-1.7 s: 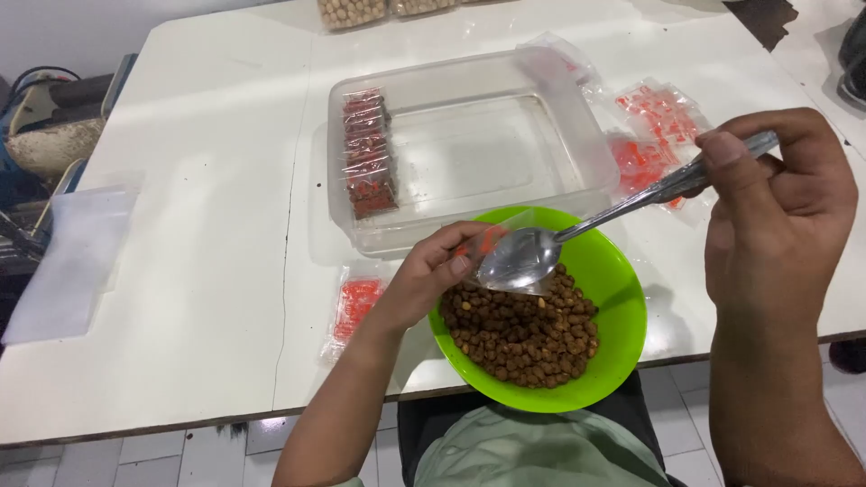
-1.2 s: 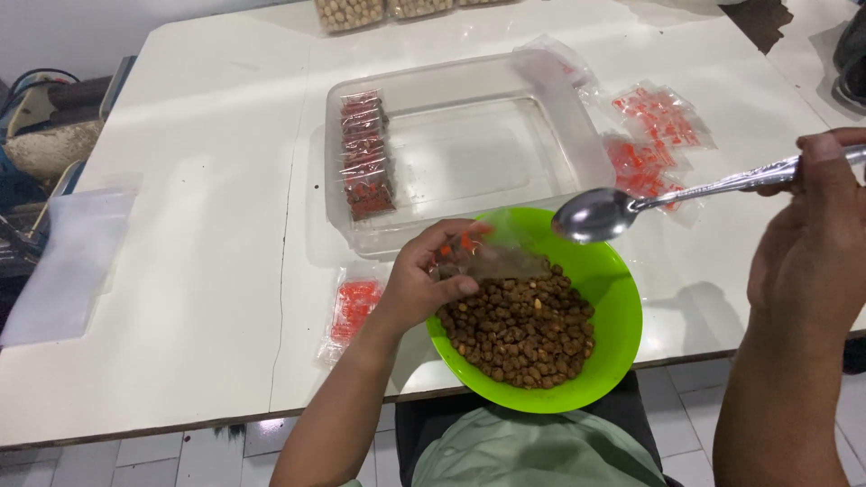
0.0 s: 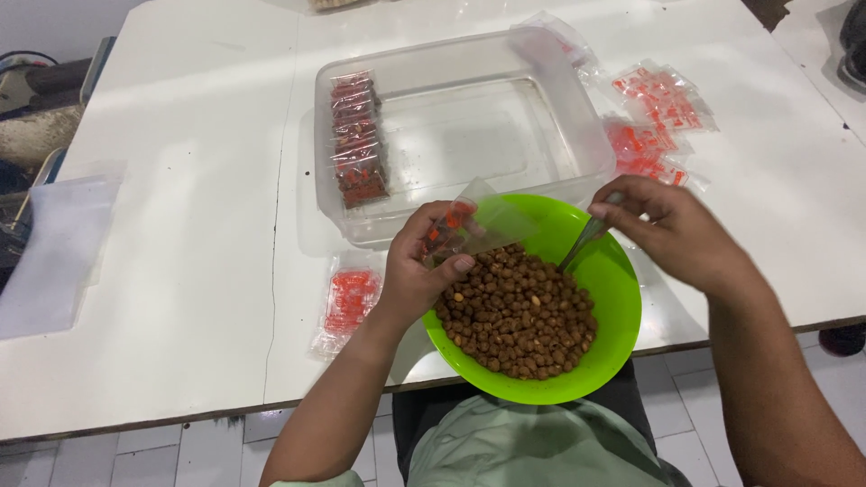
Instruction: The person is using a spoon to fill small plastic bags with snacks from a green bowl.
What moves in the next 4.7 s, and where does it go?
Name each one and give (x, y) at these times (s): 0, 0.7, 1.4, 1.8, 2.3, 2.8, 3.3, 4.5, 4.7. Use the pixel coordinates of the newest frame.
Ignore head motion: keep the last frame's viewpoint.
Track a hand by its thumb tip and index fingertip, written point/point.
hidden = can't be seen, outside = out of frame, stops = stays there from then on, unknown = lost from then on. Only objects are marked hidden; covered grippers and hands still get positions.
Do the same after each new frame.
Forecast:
metal spoon: (580, 242) (575, 270) (583, 257) (609, 230) (618, 219) (629, 218) (663, 175) (554, 208) (551, 204)
small clear plastic bag with red logo: (470, 225) (465, 220) (466, 219) (467, 220) (473, 223) (475, 225) (482, 235) (469, 244) (472, 250)
left hand: (471, 256)/(467, 213) (468, 253)/(461, 208) (468, 253)/(462, 207) (474, 252)/(464, 205) (480, 254)/(467, 209) (483, 256)/(471, 215) (496, 274)/(481, 210) (478, 271)/(474, 211) (490, 294)/(487, 222)
right hand: (594, 212)/(591, 215) (599, 223)/(598, 231) (634, 204)/(630, 208) (674, 174)/(678, 176) (682, 172)/(688, 175) (693, 173)/(700, 174) (759, 110)/(775, 115) (630, 183)/(647, 172) (631, 136)/(640, 138)

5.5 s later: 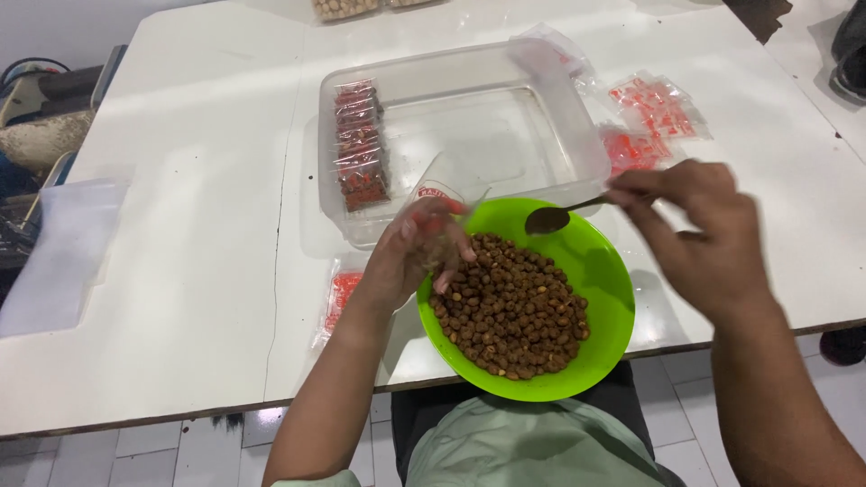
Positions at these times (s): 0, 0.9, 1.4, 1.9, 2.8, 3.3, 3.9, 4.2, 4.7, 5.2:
metal spoon: (585, 204) (548, 260) (568, 267) (569, 256) (603, 220) (656, 176) (589, 171) (621, 176) (608, 187) (588, 205)
small clear plastic bag with red logo: (440, 214) (444, 214) (443, 215) (441, 214) (441, 216) (454, 227) (465, 238) (480, 235) (484, 238) (465, 241)
left hand: (412, 223)/(464, 213) (408, 216)/(467, 209) (409, 217)/(464, 214) (409, 215)/(464, 213) (409, 218)/(464, 214) (426, 229)/(475, 218) (457, 240)/(478, 209) (469, 242)/(486, 222) (483, 256)/(496, 229) (462, 233)/(484, 235)
right hand: (611, 203)/(613, 187) (554, 228)/(543, 228) (584, 214)/(583, 219) (605, 200)/(597, 208) (659, 168)/(663, 175) (741, 116)/(739, 119) (673, 91)/(685, 108) (699, 114)/(711, 122) (691, 124)/(704, 125) (644, 188)/(671, 190)

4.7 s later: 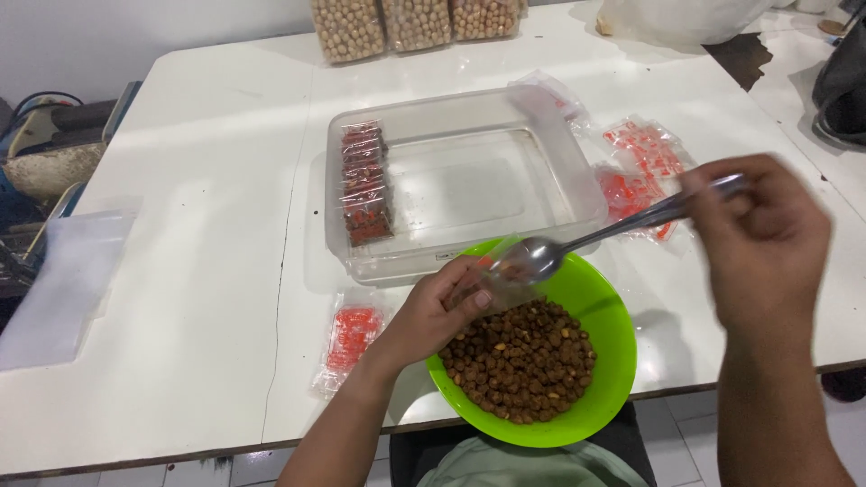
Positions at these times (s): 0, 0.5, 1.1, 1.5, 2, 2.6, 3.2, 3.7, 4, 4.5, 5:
metal spoon: (609, 231) (592, 254) (519, 225) (577, 197) (601, 255) (575, 271) (567, 314) (564, 320) (566, 317) (588, 292) (602, 279)
small clear plastic bag with red logo: (490, 277) (471, 280) (448, 266) (457, 253) (450, 242) (434, 230) (438, 235) (423, 230) (423, 228) (445, 227) (444, 230)
left hand: (489, 296)/(501, 268) (469, 273)/(489, 274) (472, 296)/(477, 263) (476, 286)/(479, 261) (468, 279)/(452, 237) (466, 270)/(451, 233) (471, 268)/(470, 246) (464, 261)/(455, 233) (454, 258)/(442, 242) (462, 261)/(453, 233) (455, 256)/(454, 247)
right hand: (685, 176)/(697, 177) (645, 240)/(670, 242) (569, 215)/(581, 208) (709, 198)/(726, 191) (632, 249)/(631, 234) (595, 225)/(596, 234) (580, 280)/(586, 287) (600, 275)/(607, 280) (609, 267)/(616, 272) (643, 250)/(652, 256) (655, 240)/(665, 245)

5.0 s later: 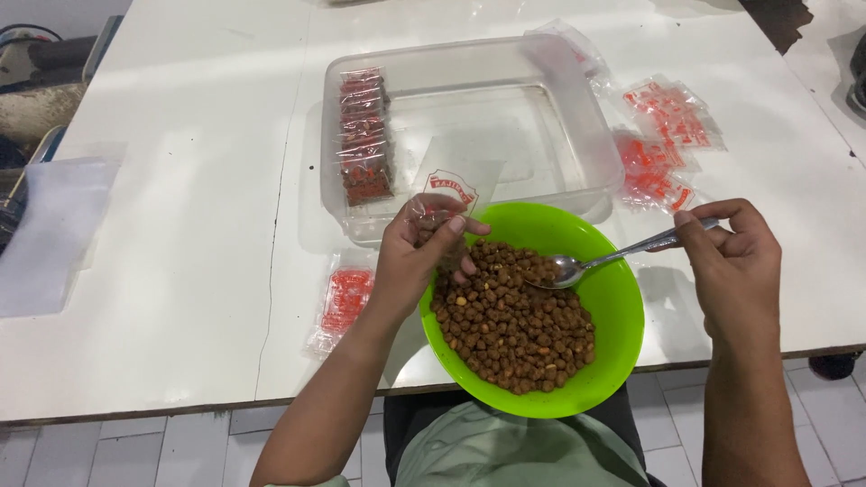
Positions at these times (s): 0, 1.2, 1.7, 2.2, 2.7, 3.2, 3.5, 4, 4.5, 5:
metal spoon: (617, 254) (675, 168) (546, 255) (607, 223) (575, 247) (552, 277) (551, 276) (583, 268) (589, 264) (615, 240)
small clear plastic bag with red logo: (451, 193) (485, 226) (466, 239) (455, 206) (458, 204) (454, 203) stops
left hand: (461, 223)/(460, 213) (492, 260)/(489, 221) (463, 230)/(480, 214) (453, 221)/(462, 197) (453, 218)/(459, 200) (445, 217)/(457, 197) stops
right hand: (680, 215)/(690, 220) (801, 104)/(821, 105) (597, 302)/(576, 272) (635, 228)/(627, 214) (604, 211)/(589, 224) (572, 240)/(556, 223) (586, 225)/(570, 213) (630, 217)/(613, 206) (639, 215)/(636, 200) (681, 195)/(685, 184)

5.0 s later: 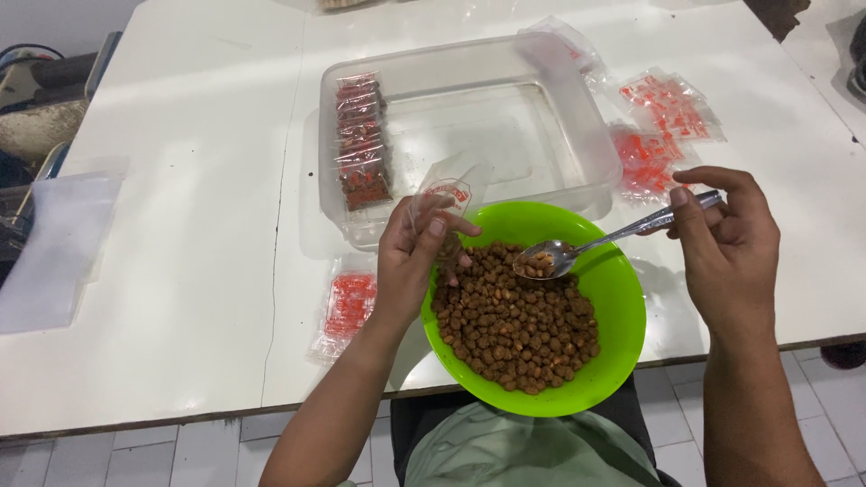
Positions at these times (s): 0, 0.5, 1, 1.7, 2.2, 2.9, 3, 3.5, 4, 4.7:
metal spoon: (612, 237) (599, 256) (636, 222) (526, 209) (563, 222) (571, 276) stops
small clear plastic bag with red logo: (447, 210) (448, 209) (455, 210) (465, 239) (464, 241) (431, 185) (436, 187) (489, 229) (489, 229) (452, 226)
left hand: (440, 221)/(448, 203) (440, 221)/(449, 202) (450, 228)/(456, 207) (480, 248)/(478, 212) (451, 225)/(474, 228) (446, 224)/(439, 192) (453, 228)/(441, 196) (502, 283)/(492, 230) (491, 272)/(482, 231) (467, 234)/(492, 213)
right hand: (677, 190)/(680, 179) (646, 212)/(649, 201) (721, 163)/(736, 150) (569, 189)/(586, 148) (657, 256)/(635, 234) (619, 222)/(619, 218) (627, 216)/(628, 210) (512, 273)/(496, 239) (510, 270)/(494, 243) (537, 252)/(532, 220)

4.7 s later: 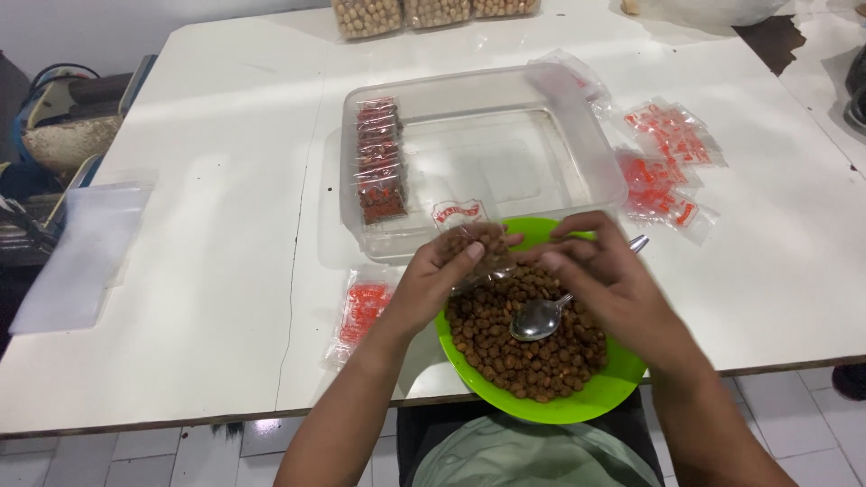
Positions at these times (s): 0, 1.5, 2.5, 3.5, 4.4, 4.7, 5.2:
metal spoon: (571, 296) (615, 259) (565, 293) (602, 288) (685, 239) (697, 208) (596, 238)
small clear plastic bag with red logo: (468, 238) (487, 244) (480, 234) (472, 229) (493, 246) (503, 254) (502, 252)
left hand: (482, 246)/(505, 227) (508, 288)/(510, 269) (509, 263)/(513, 248) (497, 258)/(497, 232) (507, 276)/(511, 249) (504, 291)/(509, 250) (514, 296)/(506, 255)
right hand: (549, 264)/(543, 234) (640, 279)/(630, 264) (587, 256)/(568, 269) (654, 243)/(643, 254) (770, 202)/(756, 217) (818, 142)/(804, 172) (660, 261)/(624, 241)

